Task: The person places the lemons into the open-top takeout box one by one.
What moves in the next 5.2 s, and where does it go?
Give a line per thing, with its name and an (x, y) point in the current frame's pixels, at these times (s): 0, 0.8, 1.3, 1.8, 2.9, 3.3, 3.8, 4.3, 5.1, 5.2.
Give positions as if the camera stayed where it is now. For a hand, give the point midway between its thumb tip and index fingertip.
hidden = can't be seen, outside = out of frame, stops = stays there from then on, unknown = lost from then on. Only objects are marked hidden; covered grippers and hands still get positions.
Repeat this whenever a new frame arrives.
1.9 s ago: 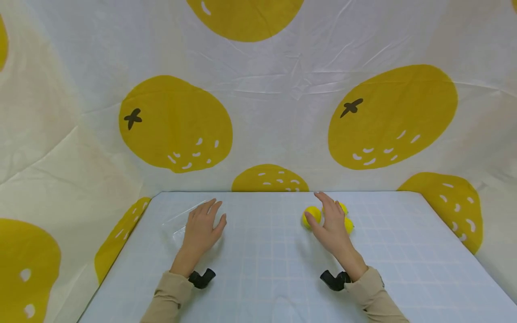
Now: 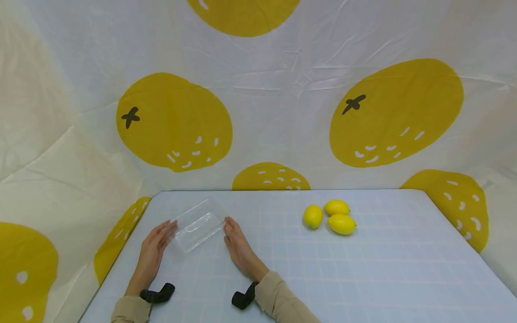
clear plastic takeout box: (199, 226) (218, 230) (242, 230) (261, 231) (273, 228) stops
left hand: (162, 227) (186, 231) (210, 236) (236, 244) (251, 248) (251, 247) (250, 247) (247, 242) (257, 232) (259, 233)
right hand: (225, 224) (246, 223) (267, 220) (283, 219) (289, 223) (289, 223) (289, 223) (291, 220) (307, 206) (306, 208)

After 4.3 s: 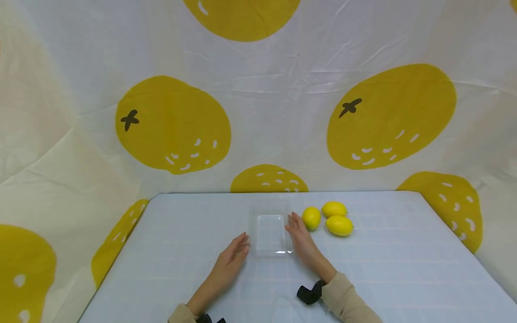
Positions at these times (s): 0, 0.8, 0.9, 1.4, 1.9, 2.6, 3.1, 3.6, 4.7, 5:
yellow lemon: (311, 218) (311, 218) (311, 218) (307, 220) (303, 222) (302, 223) (303, 223) (304, 222) (303, 210) (291, 204)
left hand: (246, 243) (255, 233) (258, 234) (259, 238) stops
right hand: (289, 221) (305, 208) (304, 210) (300, 217) (299, 220) (298, 221) (298, 223) (300, 221) (298, 206) (284, 200)

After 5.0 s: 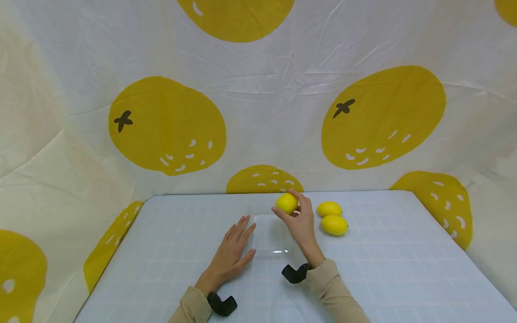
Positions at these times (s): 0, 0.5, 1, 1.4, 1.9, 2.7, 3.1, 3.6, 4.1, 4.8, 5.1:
yellow lemon: (287, 204) (270, 213) (260, 224) (261, 224) (261, 223) (260, 218) stops
right hand: (280, 201) (263, 212) (254, 226) (255, 225) (255, 224) (260, 219) (262, 218) (261, 218) (261, 218) (275, 210) (301, 205)

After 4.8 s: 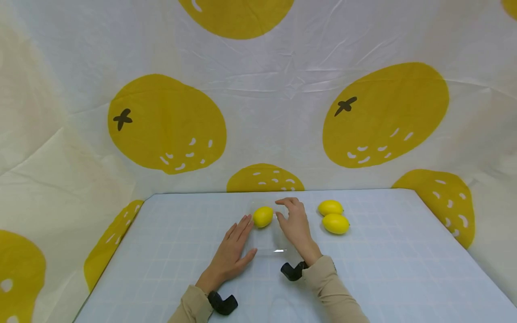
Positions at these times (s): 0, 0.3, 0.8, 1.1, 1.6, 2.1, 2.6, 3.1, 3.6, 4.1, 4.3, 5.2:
yellow lemon: (335, 223) (335, 223) (335, 223) (334, 223) (334, 224) (333, 226) (332, 231) (331, 233) (330, 237) (330, 236) (329, 235) (296, 212)
right hand: (276, 209) (302, 204) (338, 214) (335, 218) (332, 223) (330, 228) (329, 232) (329, 235) (327, 241) (326, 239) (324, 236) (291, 214)

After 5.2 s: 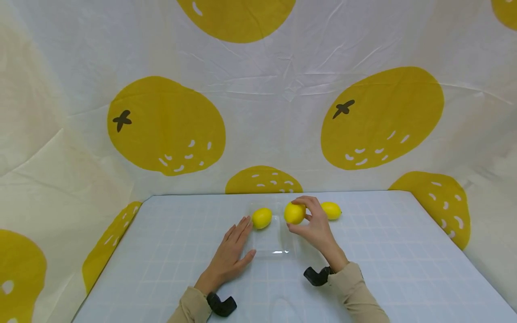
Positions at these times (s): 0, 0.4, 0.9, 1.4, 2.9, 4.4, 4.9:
yellow lemon: (295, 213) (280, 218) (275, 227) (275, 230) stops
right hand: (290, 215) (277, 222) (272, 233) stops

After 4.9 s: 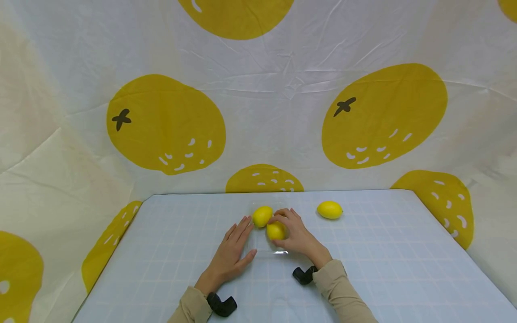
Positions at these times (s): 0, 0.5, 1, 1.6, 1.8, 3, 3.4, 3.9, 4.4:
right hand: (270, 235) (269, 234) (271, 227) (315, 202) (325, 202) (324, 210) stops

